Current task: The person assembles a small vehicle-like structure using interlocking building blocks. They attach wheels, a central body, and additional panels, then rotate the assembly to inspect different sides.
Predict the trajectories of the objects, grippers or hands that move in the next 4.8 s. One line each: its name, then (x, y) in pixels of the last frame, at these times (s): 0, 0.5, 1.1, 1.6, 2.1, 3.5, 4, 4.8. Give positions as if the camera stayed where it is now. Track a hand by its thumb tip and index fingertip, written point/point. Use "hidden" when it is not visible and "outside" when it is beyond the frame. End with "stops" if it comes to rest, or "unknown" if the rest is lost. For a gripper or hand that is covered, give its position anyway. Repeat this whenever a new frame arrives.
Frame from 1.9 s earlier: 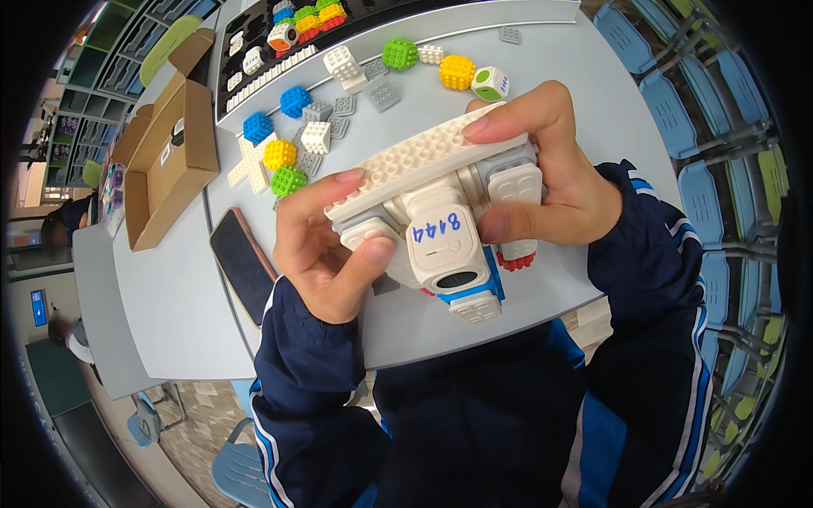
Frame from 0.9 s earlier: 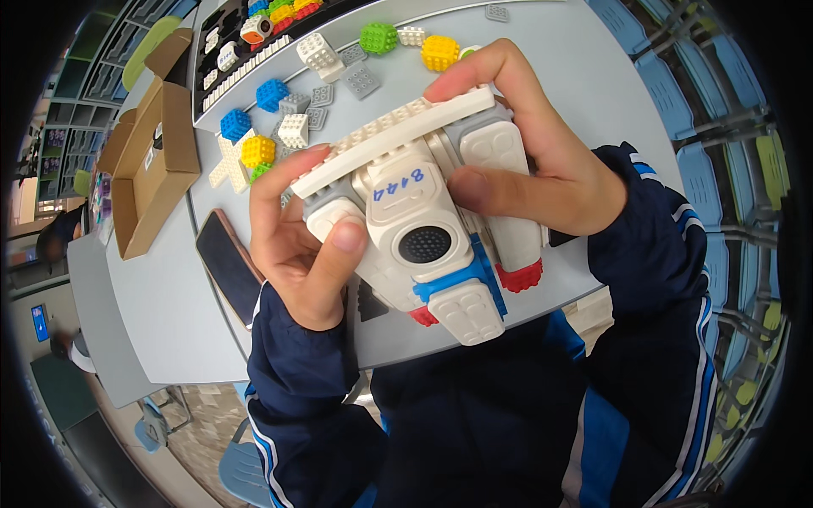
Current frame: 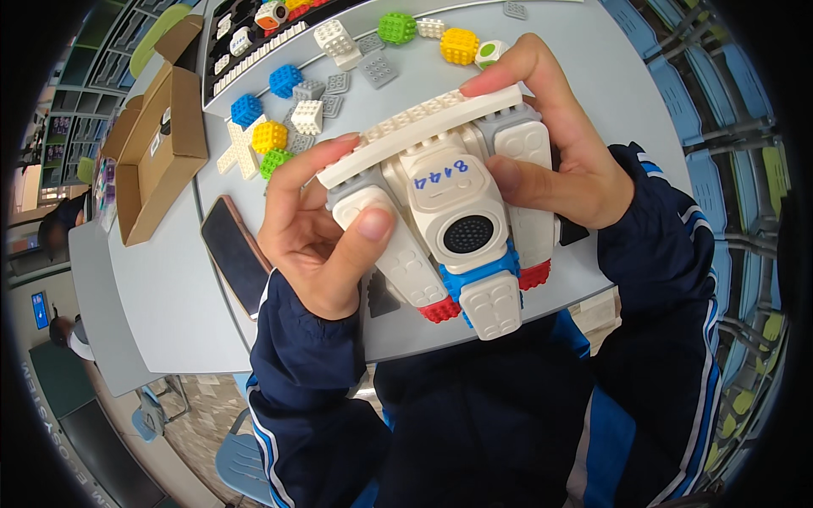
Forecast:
white block vehicle with red, blue and gray parts: (447, 216) (463, 207) (463, 209) (455, 205) (448, 207) (408, 137) (411, 129) (411, 138)
long white studded plate: (419, 131) (418, 119) (416, 130) (425, 149) (443, 201) (385, 88) (390, 64) (392, 82)
left hand: (383, 218)/(340, 137) (351, 206)/(317, 129) (347, 208)/(300, 143) (349, 246)/(297, 167) (422, 252)/(374, 225) (311, 102)/(335, 81) (339, 45)/(330, 41) (331, 71)/(345, 62)
right hand: (487, 189)/(462, 91) (467, 200)/(458, 86) (474, 214)/(475, 105) (478, 250)/(477, 118) (480, 243)/(506, 171) (433, 50)/(437, 63) (414, 28)/(415, 38) (448, 57)/(419, 54)

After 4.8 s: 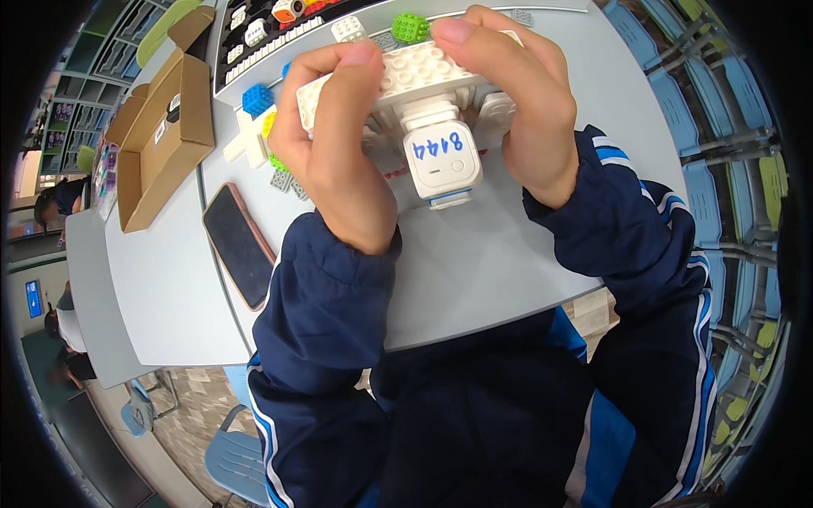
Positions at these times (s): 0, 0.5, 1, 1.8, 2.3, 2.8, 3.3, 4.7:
white block vehicle with red, blue and gray parts: (426, 124) (442, 167) (470, 233) (489, 289) (491, 306) (483, 296) (453, 322) (439, 297)
long white studded plate: (410, 72) (450, 203) (511, 449) (517, 475) (518, 476) (520, 476) hidden (517, 485)
left hand: (356, 59)/(366, 53) (412, 192)/(386, 146) (497, 474)/(448, 423) (481, 481)/(461, 464) (527, 496)/(496, 464) (475, 490)/(449, 471) outside/(500, 498) (468, 499)/(437, 476)
right hand: (464, 52)/(436, 49) (502, 203)/(475, 126) (530, 468)/(553, 391) (515, 504)/(543, 465) (523, 501)/(545, 461) (538, 501)/(555, 461) (568, 500)/(584, 469) (556, 497)/(627, 443)

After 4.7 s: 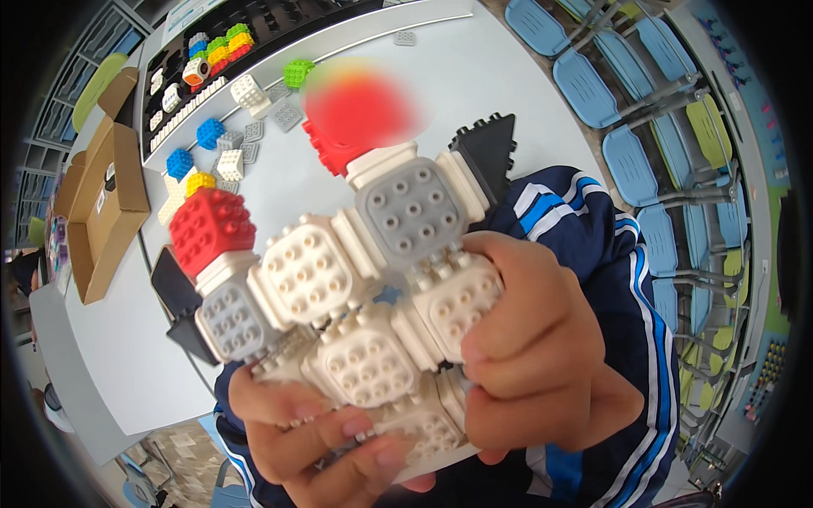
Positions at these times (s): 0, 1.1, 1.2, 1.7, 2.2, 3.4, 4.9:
white block vehicle with red, blue and gray parts: (343, 311) (385, 275) (382, 275) (363, 265) (320, 250) (332, 254) (332, 254)
long white studded plate: (438, 460) (445, 442) (447, 435) (424, 414) (345, 317) (305, 190) (415, 332)
left hand: (415, 483)/(372, 463) (453, 469)/(345, 480) (453, 466)/(345, 478) (427, 430)/(328, 434) (345, 342)/(236, 269) (247, 182)/(275, 174) (329, 437)/(395, 188)
right hand: (457, 462)/(532, 408) (486, 456)/(551, 371) (491, 457)/(548, 374) (491, 441)/(534, 326) (431, 303)/(473, 142) (318, 155)/(323, 166) (445, 424)/(384, 293)

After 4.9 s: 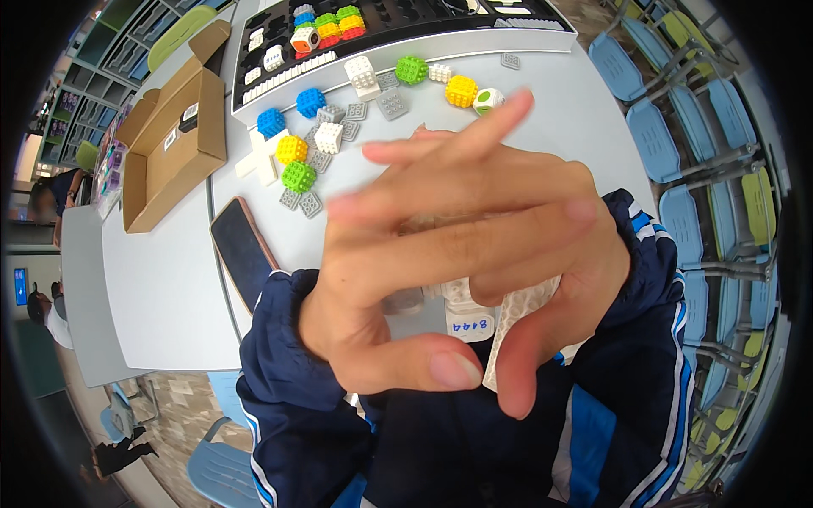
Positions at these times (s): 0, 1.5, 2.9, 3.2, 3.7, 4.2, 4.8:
white block vehicle with red, blue and gray parts: (457, 295) (457, 295) (441, 200) stops
long white studded plate: (514, 324) (484, 237) (438, 160) (429, 162) (439, 161) (440, 165) (431, 173)
left hand: (443, 404)/(543, 198) (372, 170)/(455, 108) (382, 142)/(409, 117) (371, 142)/(413, 165) (372, 140)/(413, 177) (365, 144)/(417, 172) (330, 142)/(309, 80)
right hand: (521, 410)/(491, 285) (511, 52)/(493, 176) (464, 73)/(481, 137) (467, 76)/(477, 144) (476, 65)/(500, 137) (481, 69)/(514, 147) (478, 74)/(492, 141)

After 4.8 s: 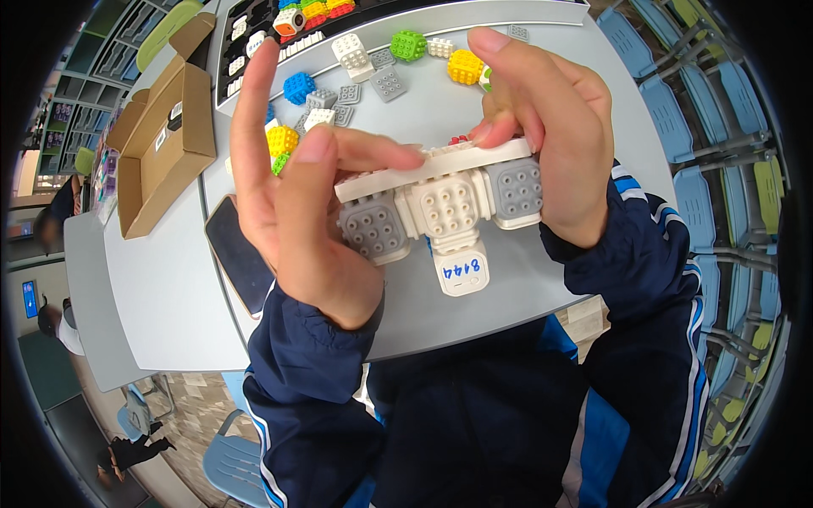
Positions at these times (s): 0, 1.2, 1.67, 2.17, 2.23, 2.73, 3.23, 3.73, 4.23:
white block vehicle with red, blue and gray parts: (447, 213) (438, 215) (440, 193) (446, 203) (447, 204) (459, 221) (468, 206) (474, 220) (457, 213)
long white studded plate: (434, 168) (419, 145) hidden hidden hidden hidden (449, 147) (460, 158) hidden
left hand: (304, 138)/(286, 63) (304, 109)/(343, 88) (374, 74)/(390, 81) (399, 97)/(411, 119) (412, 105)/(421, 121) (435, 175)/(424, 163) (453, 283)/(433, 129) (460, 287)/(444, 142) (444, 171)/(425, 146)
right hand: (490, 43)/(510, 126) (463, 41)/(481, 90) (409, 46)/(414, 100) (402, 93)/(420, 142) (411, 103)/(421, 136) (455, 175)/(437, 150) (505, 257)/(465, 114) (506, 272)/(477, 136) (459, 180)/(441, 139)

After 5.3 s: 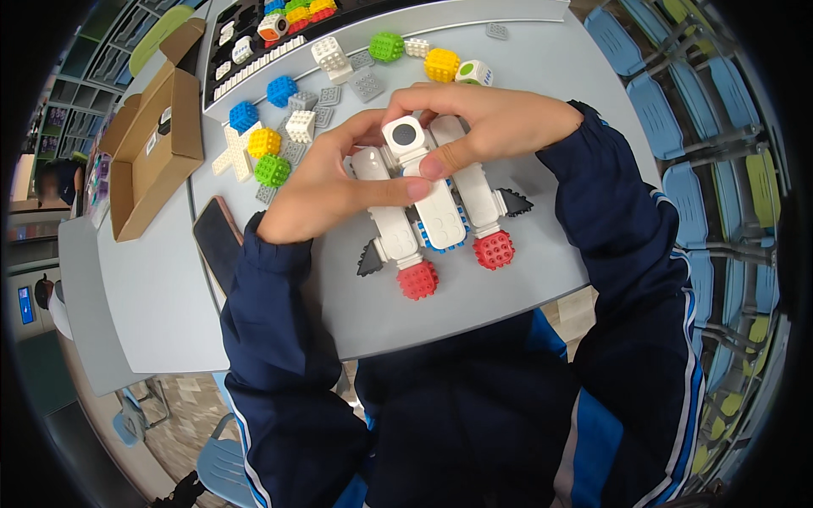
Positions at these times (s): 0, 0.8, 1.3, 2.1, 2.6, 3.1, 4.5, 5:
white block vehicle with red, blue and gray parts: (429, 203) (450, 204) (449, 214) (417, 196) (416, 194) (415, 183) (414, 188) (412, 190)
left hand: (427, 191)/(407, 121) (408, 192)/(378, 139) (414, 185)/(429, 121) (329, 163)/(327, 122) (332, 165)/(345, 123) (416, 234)/(334, 132) (405, 224)/(353, 132) (402, 234)/(375, 156)
right hand: (422, 179)/(397, 138) (469, 175)/(466, 100) (477, 191)/(401, 168) (460, 116)/(426, 105) (472, 100)/(415, 101) (456, 217)/(439, 93) (442, 219)/(425, 113) (454, 219)/(420, 146)

